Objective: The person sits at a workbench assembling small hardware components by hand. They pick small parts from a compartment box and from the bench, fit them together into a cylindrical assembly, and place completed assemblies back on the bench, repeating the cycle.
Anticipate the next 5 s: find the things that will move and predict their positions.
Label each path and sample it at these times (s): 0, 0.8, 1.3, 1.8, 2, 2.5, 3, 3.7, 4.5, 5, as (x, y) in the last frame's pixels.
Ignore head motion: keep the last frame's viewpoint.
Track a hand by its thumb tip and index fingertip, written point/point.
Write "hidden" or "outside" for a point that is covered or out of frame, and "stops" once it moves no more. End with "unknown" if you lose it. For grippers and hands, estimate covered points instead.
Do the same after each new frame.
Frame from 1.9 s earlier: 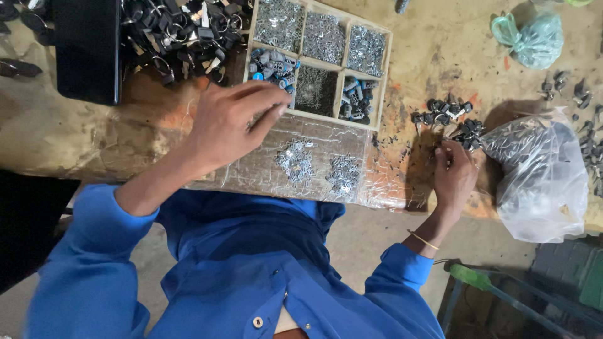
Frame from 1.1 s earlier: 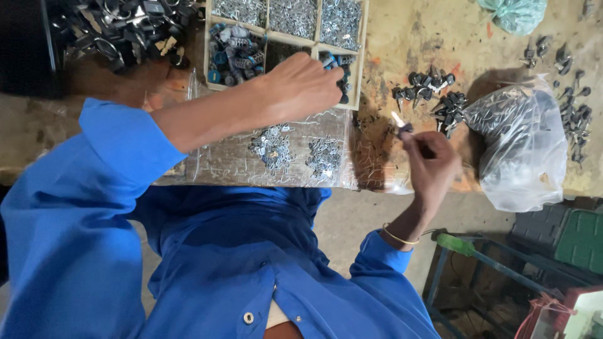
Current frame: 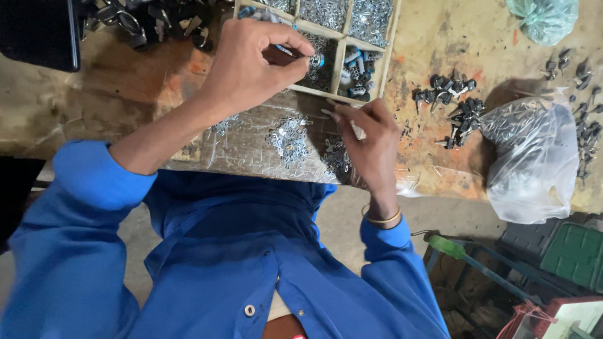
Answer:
left hand: (304, 59)/(308, 49) (304, 68)/(307, 47) (304, 67)/(308, 48) (306, 68)/(309, 48) (305, 70)/(307, 51) (309, 70)/(308, 53) stops
right hand: (338, 118)/(340, 107) (328, 55)/(330, 45) (331, 52)/(334, 45) (327, 60)/(326, 51) (324, 61)/(321, 51) (321, 65)/(318, 53) (319, 67)/(319, 57) (326, 70)/(320, 57) (331, 53)/(333, 50) (322, 65)/(322, 56)

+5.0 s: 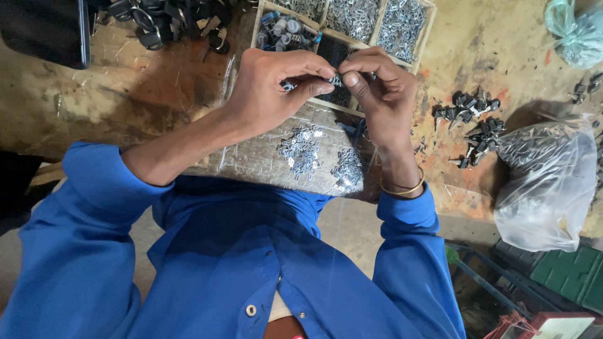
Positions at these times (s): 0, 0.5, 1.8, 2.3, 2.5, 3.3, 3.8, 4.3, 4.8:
blue-capped lock cylinder: (335, 81) (336, 83) (335, 82) (335, 80) (339, 77) (291, 168) (279, 191) (273, 187) (273, 187)
left hand: (329, 87)/(331, 72) (329, 88)/(332, 77) (328, 88)/(330, 77) (325, 86)/(327, 77) (328, 84)/(329, 72) (277, 174)/(277, 164) (270, 196)/(268, 184) (265, 192)/(265, 180) (265, 192)/(265, 180)
right hand: (344, 77)/(345, 69) (344, 79)/(345, 70) (341, 83)/(342, 71) (346, 84)/(340, 68) (395, 77)/(387, 62) (328, 184)/(337, 177) (340, 181)/(338, 172) (337, 180)/(337, 172) (329, 178)/(333, 173)

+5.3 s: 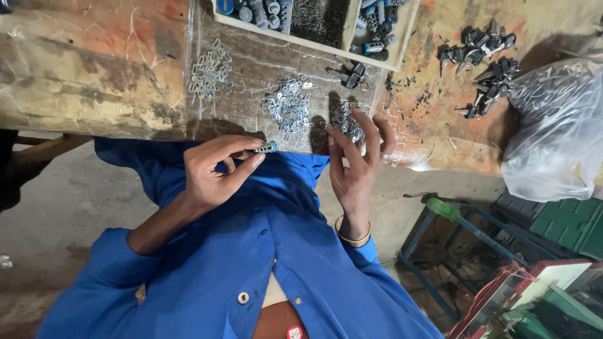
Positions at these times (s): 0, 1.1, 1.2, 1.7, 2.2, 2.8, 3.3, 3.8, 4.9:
right hand: (332, 139)/(331, 133) (313, 158)/(334, 137) (310, 157)/(330, 133) (312, 159)/(317, 155) (292, 143)/(298, 137) (284, 151)/(292, 134) (281, 156)/(290, 141) (295, 146)/(296, 142) (289, 160)/(293, 157)

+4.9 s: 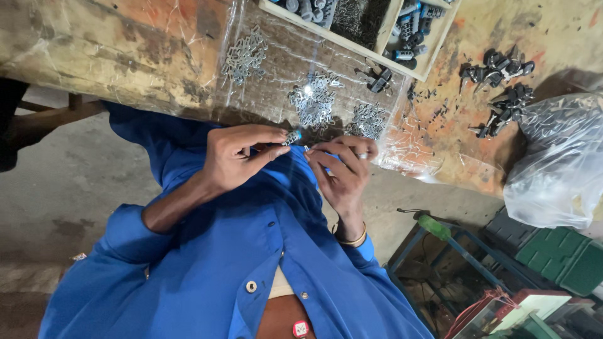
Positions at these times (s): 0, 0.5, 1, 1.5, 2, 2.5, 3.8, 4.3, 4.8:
blue-capped lock cylinder: (292, 137) (295, 138) (295, 140) (292, 134) (292, 134) (294, 135) (266, 129) (243, 122) (254, 120)
left hand: (282, 150)/(281, 134) (282, 150)/(283, 137) (285, 151)/(285, 140) (283, 147)/(280, 133) (285, 145)/(283, 131) (283, 147)/(284, 133) (256, 143)/(254, 130) (236, 137)/(232, 123) (249, 133)/(243, 120)
right hand: (305, 155)/(310, 152) (298, 152)/(310, 144) (308, 149)/(323, 136) (328, 144)/(331, 138) (306, 139)/(309, 133) (299, 146)/(312, 133) (310, 100)/(319, 79) (262, 129)/(279, 92) (268, 142)/(263, 133)

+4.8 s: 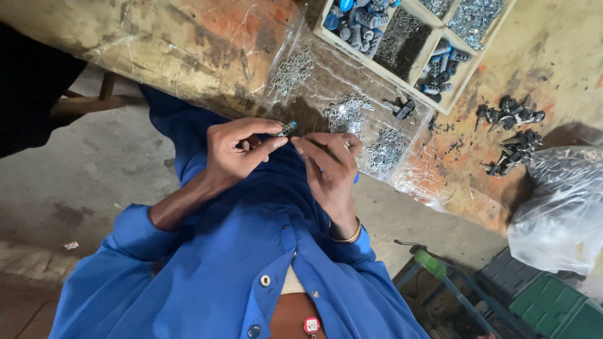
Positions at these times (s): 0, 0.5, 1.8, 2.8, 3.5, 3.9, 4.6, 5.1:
black-headed key set: (402, 108) (402, 108) (402, 108) (402, 108) (358, 148) (350, 156) (532, 146) hidden
blue-capped lock cylinder: (287, 129) (291, 130) (301, 130) (326, 159) (330, 141) (330, 148) (534, 160) hidden
left hand: (280, 141)/(278, 128) (280, 140)/(283, 126) (293, 142)/(291, 126) (320, 164)/(328, 152) (322, 148)/(329, 136) (324, 147)/(294, 142) (307, 204)/(305, 190) (344, 159)/(348, 148)
right hand: (298, 150)/(296, 141) (293, 142)/(300, 127) (311, 141)/(311, 131) (354, 137)/(364, 125) (352, 154)/(362, 142) (345, 165)/(346, 156) (530, 127)/(547, 120) (504, 161)/(526, 154)

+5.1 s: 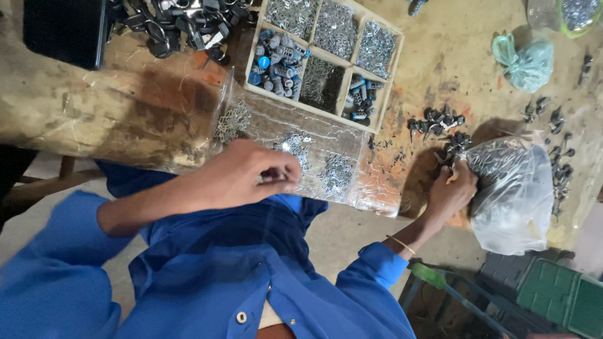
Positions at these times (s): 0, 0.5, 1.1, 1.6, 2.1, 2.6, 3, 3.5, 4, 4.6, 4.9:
black-headed key set: hidden (442, 178) (388, 152) (347, 141) (345, 136) stops
blue-capped lock cylinder: hidden hidden hidden (361, 92) (322, 79) (323, 70) (324, 73) (321, 78) stops
left hand: (294, 190)/(295, 179) (329, 98)/(324, 95) (368, 103)/(375, 97) (366, 96)/(365, 85) (321, 81)/(316, 71) (317, 77)/(323, 60) (319, 80)/(326, 59) (316, 88)/(318, 68) stops
right hand: (446, 163)/(461, 153) (464, 170)/(466, 167) (393, 147)/(417, 129) (344, 148)/(364, 134) (343, 143)/(352, 134) (322, 95)/(325, 83) (335, 78)/(339, 71) (334, 80)/(342, 73) (333, 84)/(335, 70) (336, 72)/(342, 69) (340, 70)/(343, 69)

